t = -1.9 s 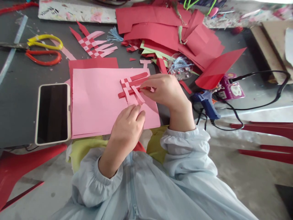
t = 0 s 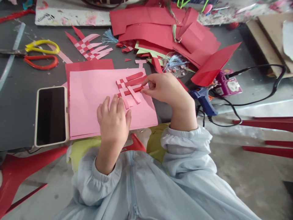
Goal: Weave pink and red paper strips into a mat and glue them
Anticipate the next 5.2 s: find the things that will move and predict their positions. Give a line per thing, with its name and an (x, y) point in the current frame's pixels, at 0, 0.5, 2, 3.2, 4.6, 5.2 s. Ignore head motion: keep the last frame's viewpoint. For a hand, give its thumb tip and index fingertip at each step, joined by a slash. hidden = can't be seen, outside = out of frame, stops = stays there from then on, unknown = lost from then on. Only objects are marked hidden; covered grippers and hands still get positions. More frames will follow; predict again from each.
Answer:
pink and red woven paper mat: (128, 87) (128, 87) (128, 86) (131, 84) (124, 94) (123, 95)
left hand: (128, 110)/(124, 99) (127, 111)/(125, 99) (143, 115)/(140, 99) (144, 117)/(143, 105) (135, 99)/(135, 100) (137, 100)/(138, 104)
right hand: (145, 90)/(143, 89) (140, 93)/(146, 91) (141, 88)/(145, 80) (142, 79)/(145, 70) (134, 88)/(142, 79) (129, 89)/(141, 81)

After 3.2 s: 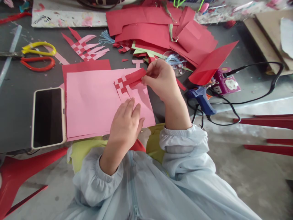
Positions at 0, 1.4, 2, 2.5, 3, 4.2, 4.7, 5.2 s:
pink and red woven paper mat: (128, 84) (120, 95) (119, 96) (118, 95) (123, 95) (123, 94) (125, 94) (129, 96)
left hand: (141, 117)/(140, 106) (130, 100)/(132, 100) (132, 101)/(135, 105) (129, 101)/(132, 103) (130, 104)/(136, 115) (132, 103)/(134, 108) (135, 106)/(134, 111) (122, 101)/(119, 102)
right hand: (140, 79)/(142, 71) (130, 88)/(138, 80) (124, 90)/(137, 81) (128, 88)/(136, 99) (128, 95)/(134, 100) (128, 86)/(133, 98) (128, 82)/(135, 94) (127, 95)/(133, 98)

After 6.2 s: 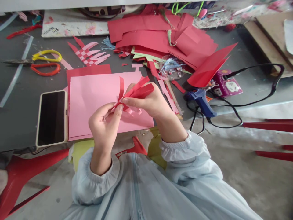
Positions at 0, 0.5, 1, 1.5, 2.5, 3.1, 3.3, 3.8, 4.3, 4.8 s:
pink and red woven paper mat: (126, 100) (127, 103) (124, 101) (124, 100) (125, 98) (123, 91) (121, 90) (124, 91) (126, 99) (128, 111)
left hand: (122, 105)/(121, 108) (120, 104)/(118, 108) (134, 110)/(124, 101) (134, 108)/(123, 100) (135, 107)/(125, 100) (125, 104)/(123, 107) (123, 103)/(123, 105) (125, 103)/(123, 106) (124, 104)/(124, 106) (128, 109)/(125, 119)
right hand: (119, 104)/(125, 105) (123, 93)/(123, 98) (123, 88)/(126, 95) (125, 86)/(127, 96) (126, 85)/(128, 95) (127, 91)/(136, 102) (126, 94)/(131, 101) (135, 90)/(136, 100) (131, 86)/(132, 87) (132, 105)/(133, 107)

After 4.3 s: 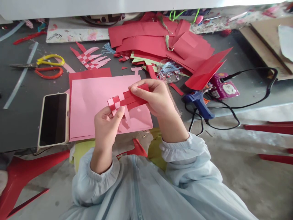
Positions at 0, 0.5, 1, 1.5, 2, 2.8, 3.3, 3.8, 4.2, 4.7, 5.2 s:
pink and red woven paper mat: (125, 101) (128, 112) (127, 111) (126, 109) (124, 108) (110, 100) (112, 101) (113, 104) (116, 104) (114, 108) (117, 109)
left hand: (124, 106)/(124, 108) (128, 111)/(124, 120) (127, 109)/(120, 121) (123, 106)/(121, 111) (120, 105)/(117, 113) unknown
right hand: (130, 89)/(131, 90) (131, 107)/(132, 109) (128, 100)/(131, 107) (127, 100)/(132, 107) (125, 101)/(132, 107) (124, 97)/(120, 110) (126, 99)/(127, 102) (126, 94)/(129, 101) (124, 111)/(127, 110) (123, 111)/(122, 110) (126, 110)/(127, 110)

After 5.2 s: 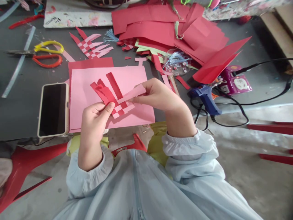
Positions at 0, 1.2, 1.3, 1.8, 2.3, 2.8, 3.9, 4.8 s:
pink and red woven paper mat: (117, 101) (111, 90) (111, 90) (116, 98) (119, 103) (123, 105) (119, 92) (118, 92)
left hand: (115, 103)/(105, 119) (105, 90)/(109, 105) (106, 91)/(105, 109) (121, 100)/(117, 108) (122, 107)/(122, 109) (115, 104)/(113, 90) (122, 104)/(119, 104) (125, 101)/(123, 108)
right hand: (128, 102)/(129, 102) (119, 87)/(123, 95) (117, 90)/(125, 97) (125, 94)/(131, 96) (128, 98)/(127, 85) (130, 97)/(128, 103) (115, 97)/(121, 99) (114, 93)/(124, 100)

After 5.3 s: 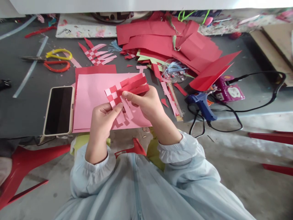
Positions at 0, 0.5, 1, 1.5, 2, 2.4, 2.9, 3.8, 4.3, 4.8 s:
pink and red woven paper mat: (122, 95) (126, 98) (121, 93) (121, 94) (125, 96) (127, 99) (129, 103) (128, 89) (130, 95) (127, 93)
left hand: (123, 103)/(121, 110) (120, 101)/(117, 101) (117, 99)/(117, 106) (118, 98)/(117, 106) (121, 100)/(118, 104) (126, 107)/(114, 99) (129, 108)/(117, 103) (127, 107)/(123, 105) (123, 105)/(118, 110) (120, 100)/(116, 105)
right hand: (119, 95)/(127, 100) (122, 102)/(123, 100) (125, 97)/(126, 99) (125, 102)/(128, 105) (120, 101)/(127, 104) (125, 106)/(136, 108) (126, 109)/(140, 110) (129, 91)/(134, 98) (126, 89)/(135, 95) (130, 86)/(137, 93)

